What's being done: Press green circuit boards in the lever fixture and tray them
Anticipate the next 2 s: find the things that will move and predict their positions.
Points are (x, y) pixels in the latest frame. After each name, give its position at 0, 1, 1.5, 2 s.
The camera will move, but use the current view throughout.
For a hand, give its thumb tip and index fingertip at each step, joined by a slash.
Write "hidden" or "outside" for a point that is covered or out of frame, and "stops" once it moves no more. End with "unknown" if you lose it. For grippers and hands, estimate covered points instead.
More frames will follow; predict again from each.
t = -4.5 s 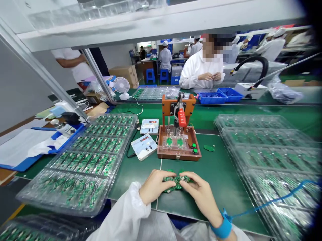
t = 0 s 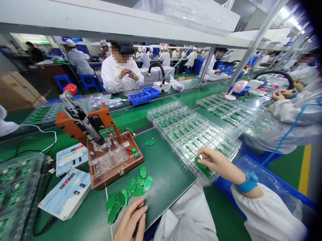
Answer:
green circuit board: (200, 162) (196, 168) stops
green circuit board: (206, 171) (203, 177) stops
green circuit board: hidden (111, 204) (98, 176) (102, 167)
green circuit board: hidden (143, 175) (127, 158) (118, 158)
right hand: (197, 159)/(198, 159) (145, 180)/(142, 173) (129, 165)/(127, 159) (120, 161)/(116, 158)

